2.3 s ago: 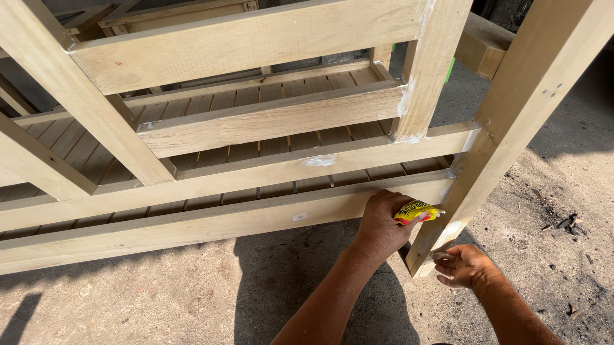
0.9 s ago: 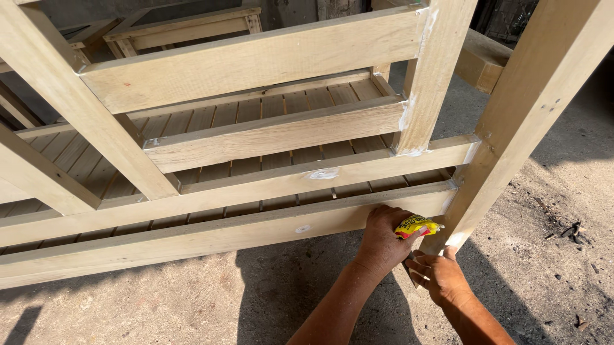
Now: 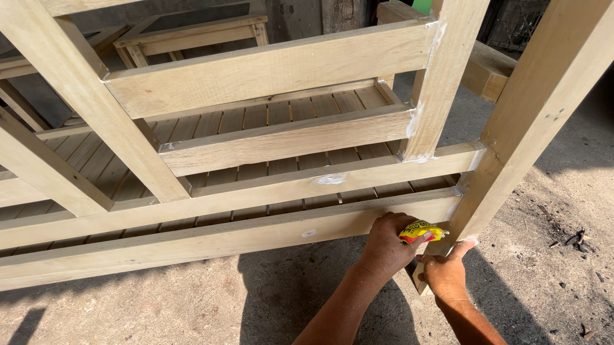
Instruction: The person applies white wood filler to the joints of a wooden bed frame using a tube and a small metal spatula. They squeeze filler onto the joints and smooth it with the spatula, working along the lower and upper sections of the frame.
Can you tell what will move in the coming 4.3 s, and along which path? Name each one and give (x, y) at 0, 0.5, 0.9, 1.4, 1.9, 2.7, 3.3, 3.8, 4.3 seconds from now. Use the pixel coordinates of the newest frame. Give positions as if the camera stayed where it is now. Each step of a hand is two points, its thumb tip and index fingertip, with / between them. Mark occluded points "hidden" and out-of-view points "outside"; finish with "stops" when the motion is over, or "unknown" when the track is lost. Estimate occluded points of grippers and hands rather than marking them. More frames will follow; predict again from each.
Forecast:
yellow wood glue tube: (421, 232) (418, 235) (412, 238) (433, 233) (432, 218) (409, 206) (421, 206) (442, 207) (442, 216)
left hand: (431, 237)/(423, 228) (429, 241)/(419, 231) (422, 244)/(410, 232) (449, 236)/(439, 228) (448, 235)/(442, 206) (433, 215)/(426, 217) (439, 214)/(427, 209) (454, 216)/(447, 197) (455, 226)/(441, 210)
right hand: (430, 258)/(473, 245) (406, 269)/(432, 265) (398, 279)/(395, 285) (397, 271)/(399, 246) (401, 251)/(403, 242) (448, 225)/(442, 209) (460, 228)/(451, 211) (457, 270)/(450, 260) (428, 306)/(428, 293)

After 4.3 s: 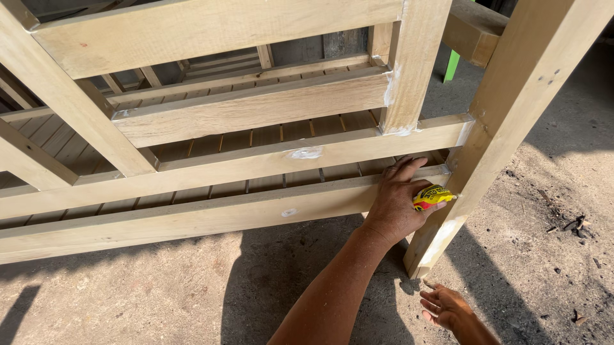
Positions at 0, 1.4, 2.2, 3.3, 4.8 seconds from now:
right hand: (417, 289)/(419, 276) (404, 283)/(415, 272) (410, 278)/(420, 277) (403, 280)/(417, 271) (412, 268)/(415, 269)

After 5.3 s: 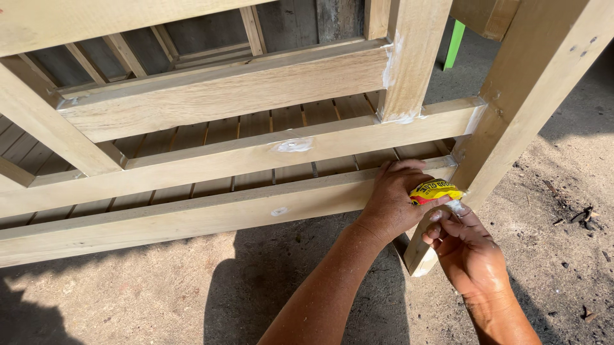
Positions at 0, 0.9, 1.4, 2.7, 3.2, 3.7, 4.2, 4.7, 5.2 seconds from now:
right hand: (451, 221)/(443, 203) (444, 254)/(441, 246) (416, 272)/(417, 266) (424, 263)/(423, 261) (396, 280)/(425, 261) (395, 282)/(418, 272) (391, 281)/(419, 266) (403, 284)/(424, 270) (397, 287)/(420, 268)

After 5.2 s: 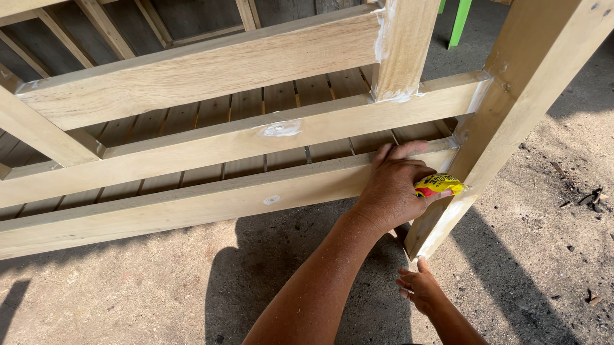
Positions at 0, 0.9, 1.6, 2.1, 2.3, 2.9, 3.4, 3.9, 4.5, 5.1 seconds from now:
left hand: (448, 201)/(436, 182) (451, 202)/(437, 180) (448, 201)/(437, 180) (448, 202)/(435, 181) (450, 201)/(435, 181) (446, 201)/(438, 183) (445, 198)/(438, 179) (425, 194)/(438, 180) (439, 201)/(434, 182) (446, 201)/(439, 182)
right hand: (398, 273)/(421, 253) (397, 267)/(419, 253) (411, 261)/(422, 252) (411, 253)/(406, 250) (423, 251)/(414, 247) (454, 225)/(438, 229) (474, 212)/(454, 195) (477, 217)/(463, 200) (428, 257)/(417, 237) (427, 260)/(418, 232)

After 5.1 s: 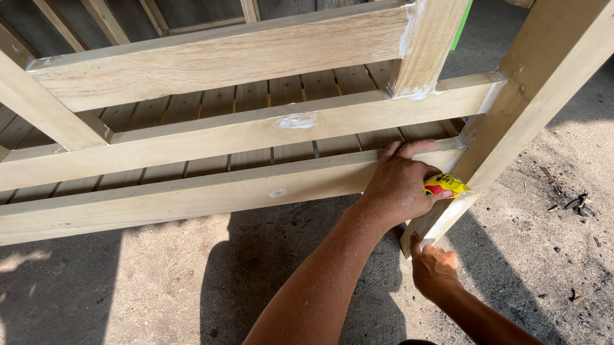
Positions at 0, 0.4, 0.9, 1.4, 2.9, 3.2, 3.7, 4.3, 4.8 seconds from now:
right hand: (420, 258)/(412, 230) (419, 258)/(406, 232) (418, 261)/(404, 236) (414, 260)/(403, 238) (415, 267)/(403, 241) (408, 264)/(404, 241) (407, 261)/(403, 239) (427, 257)/(415, 225) (413, 264)/(399, 236)

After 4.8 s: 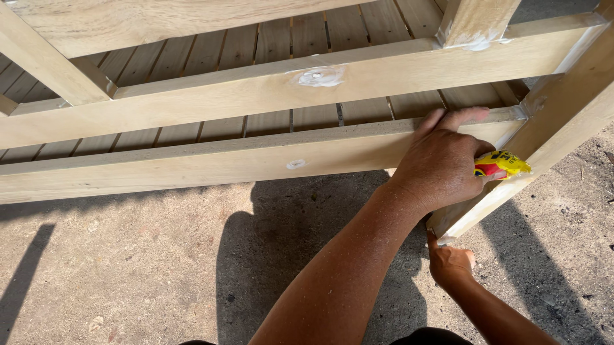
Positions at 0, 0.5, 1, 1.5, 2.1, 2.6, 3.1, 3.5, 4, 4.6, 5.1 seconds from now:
yellow wood glue tube: (500, 165) (488, 168) (477, 170) (479, 170) (492, 168) (495, 168) stops
left hand: (485, 182)/(491, 158) (478, 180)/(484, 157) (455, 181)/(478, 163) (458, 181)/(478, 163) (471, 182)/(484, 160) (471, 183)/(489, 161) (482, 188)/(488, 160) (481, 188)/(489, 161) (478, 191)/(488, 162) stops
right hand: (438, 249)/(426, 219) (460, 219)/(451, 201) (494, 214)/(486, 190) (496, 221)/(490, 190) (449, 246)/(421, 224) (441, 249)/(432, 225) (456, 254)/(432, 229) (428, 253)/(419, 224) (445, 257)/(425, 224) (436, 256)/(425, 228) (423, 248)/(422, 221)

